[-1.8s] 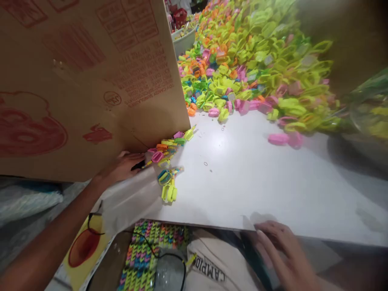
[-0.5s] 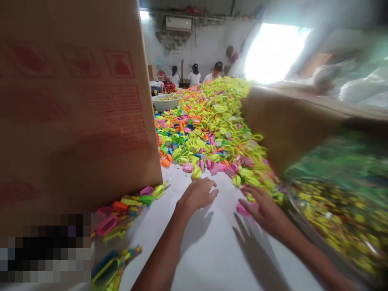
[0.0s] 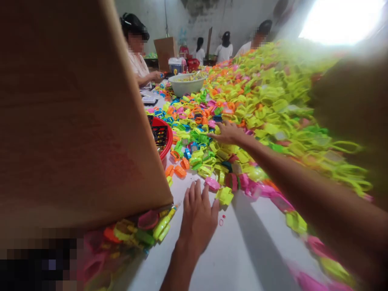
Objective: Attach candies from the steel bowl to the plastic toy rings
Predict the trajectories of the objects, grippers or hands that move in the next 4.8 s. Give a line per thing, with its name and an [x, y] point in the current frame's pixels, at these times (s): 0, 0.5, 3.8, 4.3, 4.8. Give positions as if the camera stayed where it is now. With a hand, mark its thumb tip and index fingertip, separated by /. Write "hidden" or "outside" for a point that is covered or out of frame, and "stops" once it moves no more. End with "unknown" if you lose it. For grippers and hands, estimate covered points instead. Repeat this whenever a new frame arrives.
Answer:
bunch of colorful plastic toy rings: [230, 150] [230, 161] hidden hidden [222, 167]
left hand: [214, 201]/[208, 185] [224, 203]/[222, 190] [207, 186]/[212, 187] [203, 183]/[207, 180] [216, 195]/[222, 193]
right hand: [208, 136]/[215, 125] [220, 150]/[220, 143] unknown

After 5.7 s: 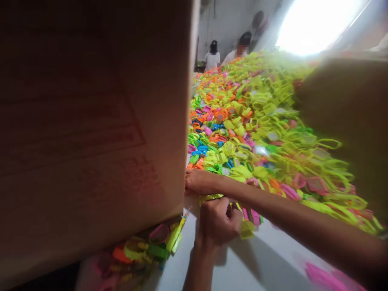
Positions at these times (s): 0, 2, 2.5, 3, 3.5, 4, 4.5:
bunch of colorful plastic toy rings: [227, 174] hidden hidden hidden [246, 188] [258, 190] [249, 202]
left hand: [231, 211]/[236, 213] [208, 185]/[204, 179] [219, 190]/[220, 188] [215, 186]/[216, 186] [214, 186]/[212, 184] [212, 183]/[202, 177] [211, 182]/[207, 178]

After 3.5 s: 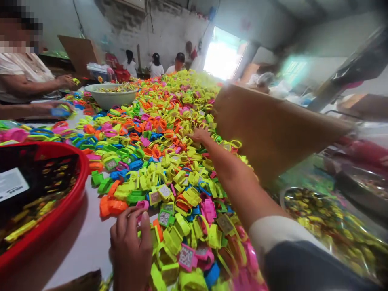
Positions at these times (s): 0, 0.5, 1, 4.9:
bunch of colorful plastic toy rings: [191, 194] [198, 196] [199, 215] [199, 215]
left hand: [144, 215]/[145, 210] [141, 212]/[133, 204] [140, 211]/[140, 203] unknown
right hand: [189, 135]/[194, 129] [184, 160]/[192, 160] [358, 256]/[355, 256] unknown

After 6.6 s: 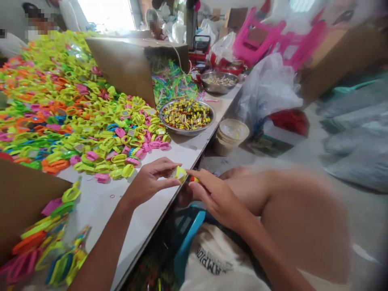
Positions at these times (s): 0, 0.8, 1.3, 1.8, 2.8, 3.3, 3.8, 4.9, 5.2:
yellow plastic toy ring: [180, 174] [171, 173] [167, 171] [156, 162] stops
yellow plastic toy ring: hidden hidden hidden [134, 168] [145, 151] [140, 153] [144, 151] [147, 148] [146, 147]
yellow and red wrapped candy: [194, 179] [185, 175] [174, 167] [172, 165] [168, 162] stops
yellow and red wrapped candy: hidden hidden hidden hidden [181, 124] [168, 117] [156, 140] stops
left hand: [180, 183]/[183, 166] [175, 182]/[178, 166] [148, 156]/[147, 159] [135, 165]/[128, 168] [145, 146]/[147, 141] [143, 142]/[145, 138] [147, 143]/[149, 138] [143, 148]/[150, 134] [147, 143]/[152, 133]
right hand: [191, 184]/[183, 172] [180, 173]/[176, 178] [172, 168]/[176, 170] [163, 154]/[162, 151] [178, 125]/[177, 125] [160, 108]/[164, 114] [150, 137]/[146, 139] [148, 144]/[145, 144] [144, 139]/[144, 142]

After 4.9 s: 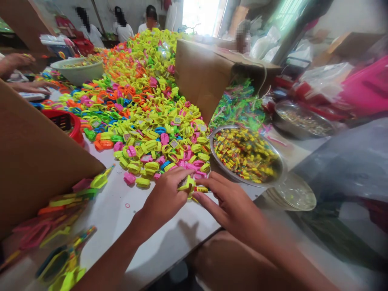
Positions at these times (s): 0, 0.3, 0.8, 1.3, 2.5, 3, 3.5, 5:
yellow plastic toy ring: [188, 184] [189, 186] [191, 202] [190, 206] stops
yellow plastic toy ring: hidden hidden hidden hidden hidden [153, 167] [161, 167] [196, 183]
yellow and red wrapped candy: [202, 188] [204, 188] [201, 197] [198, 196] [198, 196] [198, 196] [198, 196] hidden
left hand: [185, 186]/[200, 172] [193, 186]/[205, 175] [174, 182]/[167, 191] [185, 181]/[181, 185] [159, 165]/[158, 165] [151, 171]/[154, 169] [165, 170]/[158, 171] [194, 195]/[198, 178]
right hand: [197, 197]/[192, 189] [197, 194]/[194, 192] [197, 200]/[197, 201] [196, 192]/[193, 182] outside [233, 167]/[232, 163] [226, 165]/[223, 162] [213, 192]/[206, 181]

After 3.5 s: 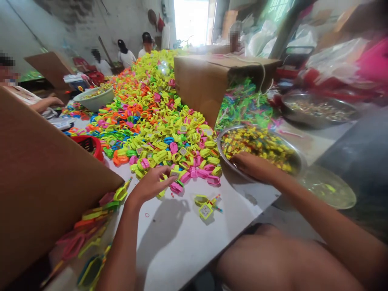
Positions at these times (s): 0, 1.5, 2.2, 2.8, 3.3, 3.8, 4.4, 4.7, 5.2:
yellow plastic toy ring: [173, 175] [206, 187] [208, 193] [213, 193] [211, 190] [216, 175] [205, 180] [206, 183] [208, 182]
yellow and red wrapped candy: hidden [224, 195] [227, 203] [226, 204] [222, 198] [238, 180] [222, 183] [222, 185] [226, 187]
left hand: [177, 177]/[171, 179] [206, 198]/[207, 181] [204, 205]/[204, 188] [199, 193]/[212, 187] [201, 192]/[206, 192] [217, 184]/[209, 167] [212, 190]/[211, 172] [215, 193]/[214, 174] [215, 193]/[214, 176]
right hand: [238, 165]/[235, 163] [223, 194]/[215, 184] [222, 203]/[213, 189] [223, 203]/[214, 190] [219, 199]/[212, 191] [224, 179]/[220, 173] [221, 193]/[214, 175] [221, 194]/[214, 176] [224, 196]/[216, 182]

